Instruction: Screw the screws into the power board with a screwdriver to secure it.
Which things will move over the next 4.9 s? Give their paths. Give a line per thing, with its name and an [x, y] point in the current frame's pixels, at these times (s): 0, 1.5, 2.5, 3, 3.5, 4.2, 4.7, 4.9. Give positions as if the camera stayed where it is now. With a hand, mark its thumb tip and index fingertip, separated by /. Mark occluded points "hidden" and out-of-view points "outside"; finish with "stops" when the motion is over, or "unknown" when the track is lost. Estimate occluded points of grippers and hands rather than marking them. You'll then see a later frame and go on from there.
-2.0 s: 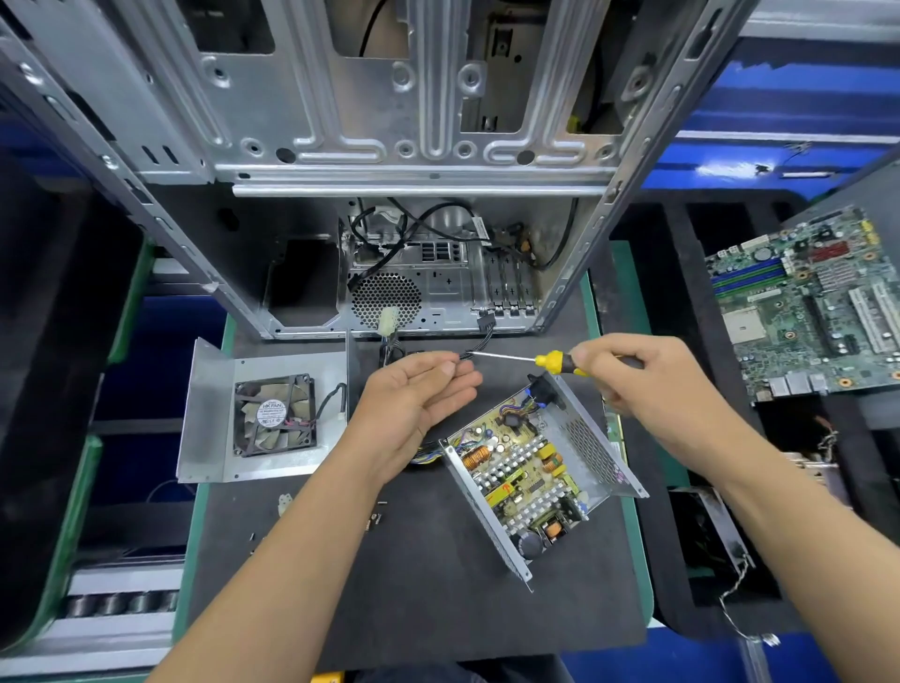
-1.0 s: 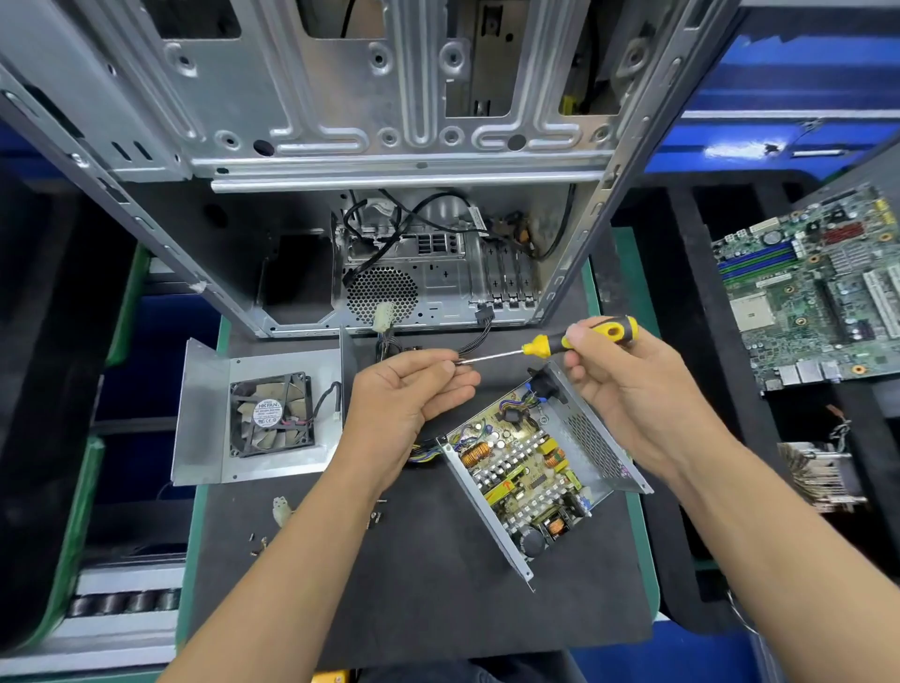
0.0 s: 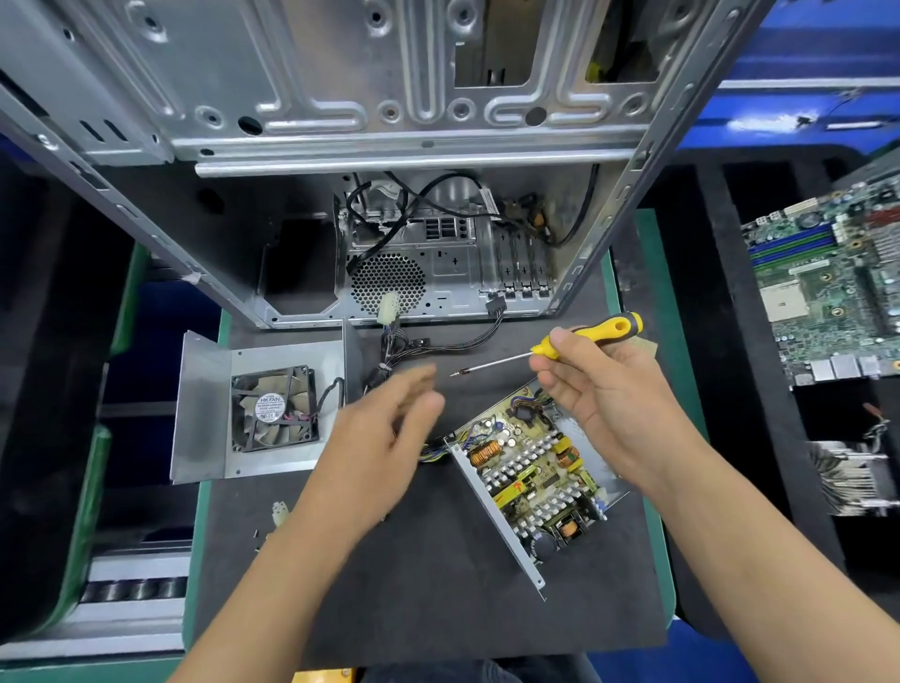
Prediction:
yellow and black screwdriver: [550, 346] [492, 385] [478, 394] [465, 397] [450, 414] [445, 427] [465, 426] [465, 428]
left hand: [436, 393]/[440, 370] [485, 482]/[443, 485] [487, 485]/[445, 477] [487, 486]/[443, 476] [486, 486]/[446, 481] [488, 487]/[445, 494] stops
right hand: [554, 330]/[544, 333] [472, 403]/[480, 388] [463, 414]/[467, 395] [451, 417]/[459, 397] [432, 428]/[448, 405] [437, 423]/[441, 411] [465, 430]/[456, 403] [473, 428]/[465, 427]

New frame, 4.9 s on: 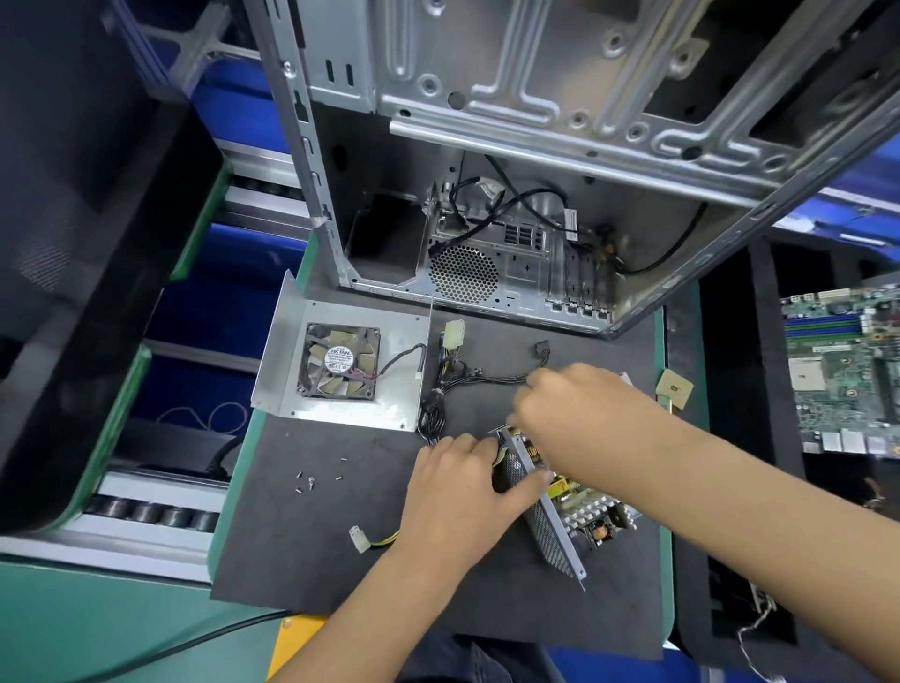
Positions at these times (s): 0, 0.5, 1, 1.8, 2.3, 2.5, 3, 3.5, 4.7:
right hand: [541, 415]/[532, 413] [530, 413]/[535, 406] [552, 430]/[535, 404] [531, 421]/[544, 411] [571, 418]/[547, 400] [560, 418]/[549, 424] [556, 422]/[533, 414] [564, 432]/[535, 429] [526, 405]/[545, 409]

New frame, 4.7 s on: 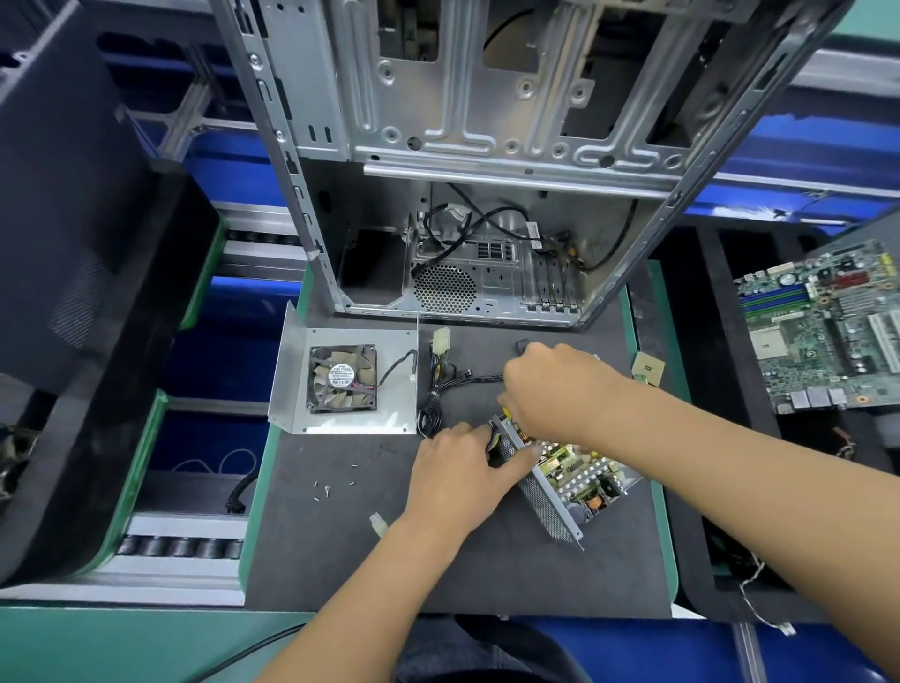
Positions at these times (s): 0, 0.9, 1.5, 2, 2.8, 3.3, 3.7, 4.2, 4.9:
yellow and black screwdriver: hidden hidden [665, 395] [692, 455] [626, 406] [615, 403] stops
open power supply casing with circuit board: [574, 466] [574, 466] [584, 453] [553, 458] [547, 426] [528, 427] stops
left hand: [539, 445]/[484, 465] [538, 448]/[485, 465] [533, 438]/[500, 448] [558, 392]/[541, 380] [552, 476]/[523, 430] [514, 492]/[519, 481] [510, 489]/[515, 471] [269, 512]/[278, 499] [288, 512]/[295, 502]
right hand: [509, 390]/[525, 389] [507, 387]/[522, 386] [696, 401]/[662, 427] [728, 481]/[680, 491] [629, 429]/[635, 432] [601, 440]/[600, 450] [598, 454]/[588, 468] [509, 549]/[509, 546] [368, 468]/[363, 459]

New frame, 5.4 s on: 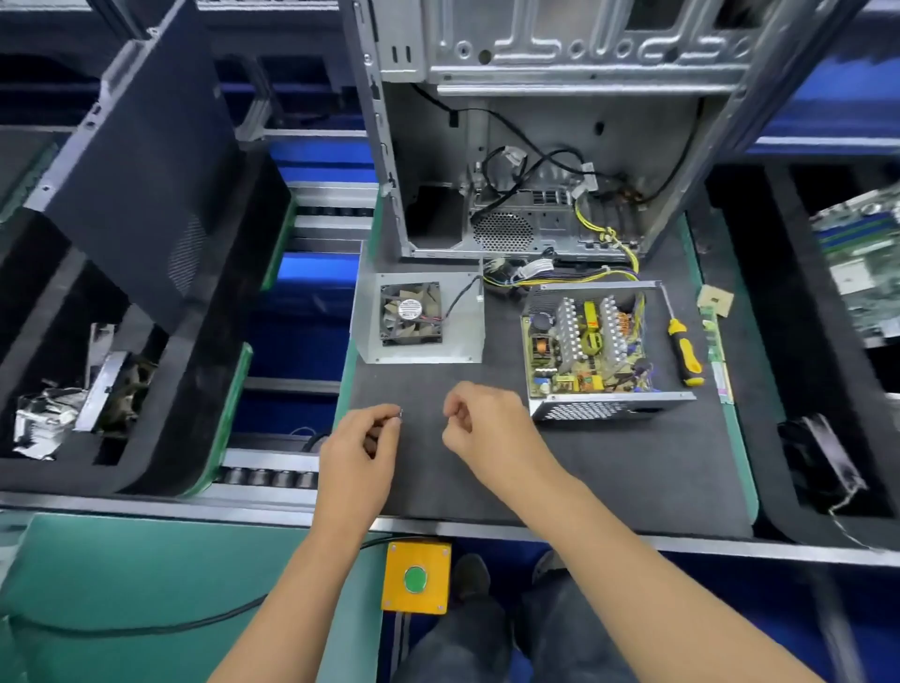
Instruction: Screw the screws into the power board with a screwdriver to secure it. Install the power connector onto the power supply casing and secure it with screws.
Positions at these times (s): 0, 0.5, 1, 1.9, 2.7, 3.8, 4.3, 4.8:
small screw: hidden hidden [689, 397] [714, 306] [685, 289] [683, 283] stops
left hand: [395, 421]/[403, 412] [634, 429]/[620, 385] [622, 407]/[649, 381] [683, 332]/[688, 335] [658, 305]/[671, 310] [663, 300]/[671, 308] [659, 301]/[665, 308] [655, 301]/[663, 309]
right hand: [466, 425]/[455, 420] [689, 436]/[686, 434] [694, 404]/[694, 401] [724, 308]/[721, 304] [697, 285]/[684, 287] [698, 279]/[683, 280] [696, 284]/[686, 283] [753, 307]/[751, 306]

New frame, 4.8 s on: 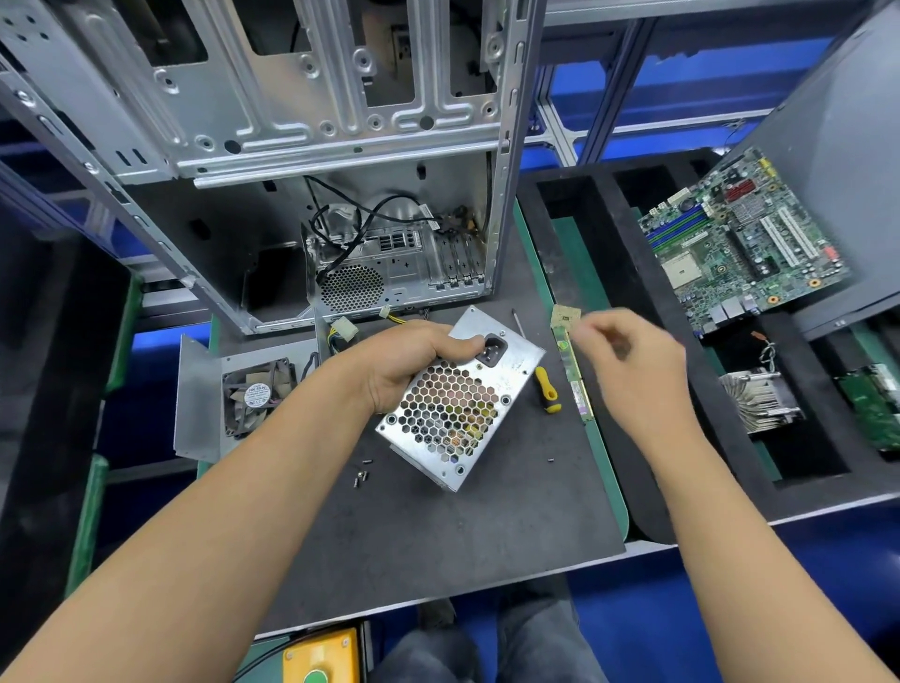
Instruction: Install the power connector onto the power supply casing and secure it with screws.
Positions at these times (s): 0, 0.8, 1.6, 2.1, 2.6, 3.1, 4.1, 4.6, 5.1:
yellow and black screwdriver: [540, 373] [540, 373] [540, 373] [540, 373] [540, 373] [540, 373] [540, 373] [708, 335] [595, 329]
small screw: [551, 459] [550, 454] [523, 403] [500, 358] [483, 372] [491, 372] stops
left hand: [483, 354]/[490, 361] [490, 356]/[493, 363] [475, 361]/[487, 356] [476, 360]/[487, 358] [477, 360]/[487, 356] [488, 377]/[494, 356] [485, 383]/[483, 357] stops
right hand: [571, 344]/[566, 345] [556, 454]/[554, 457] [550, 421]/[550, 426] [510, 354]/[501, 360] [489, 367]/[483, 366] [510, 373]/[492, 365] [545, 399]/[558, 399] [805, 262]/[754, 254] [652, 248]/[630, 270]

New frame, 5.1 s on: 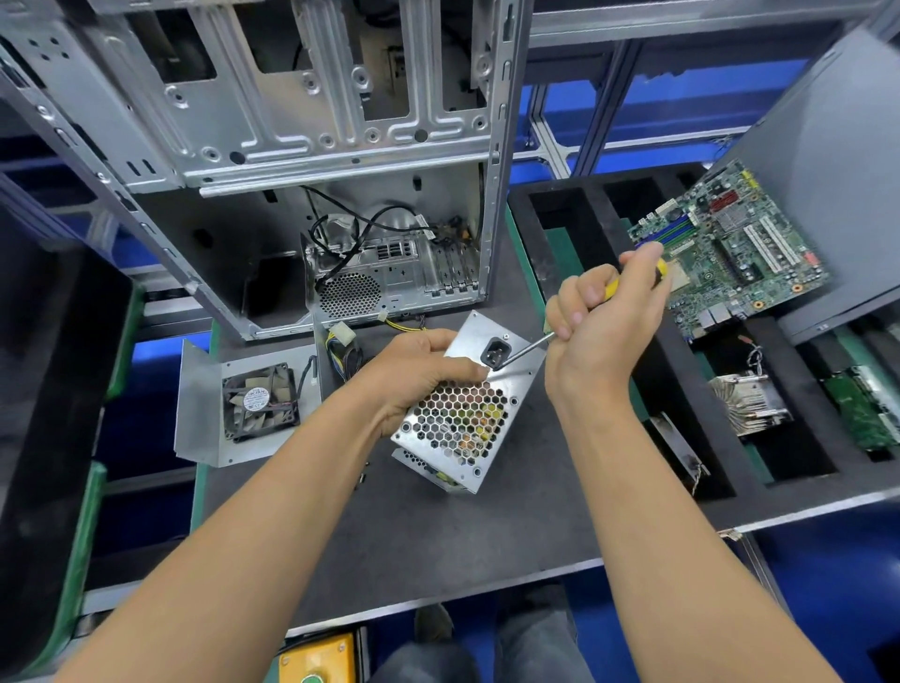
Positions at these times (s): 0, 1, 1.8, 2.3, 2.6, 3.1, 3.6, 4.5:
yellow and black screwdriver: [577, 321] [510, 306] [514, 326] [505, 319] [509, 325] [508, 312] [499, 321] [498, 331]
right hand: [634, 251]/[614, 272] [479, 286]/[509, 246] [509, 294]/[515, 293] [512, 299]/[504, 287] [510, 295]/[514, 286] [527, 303]/[508, 294] [513, 304]/[506, 301] [493, 297]/[497, 288]

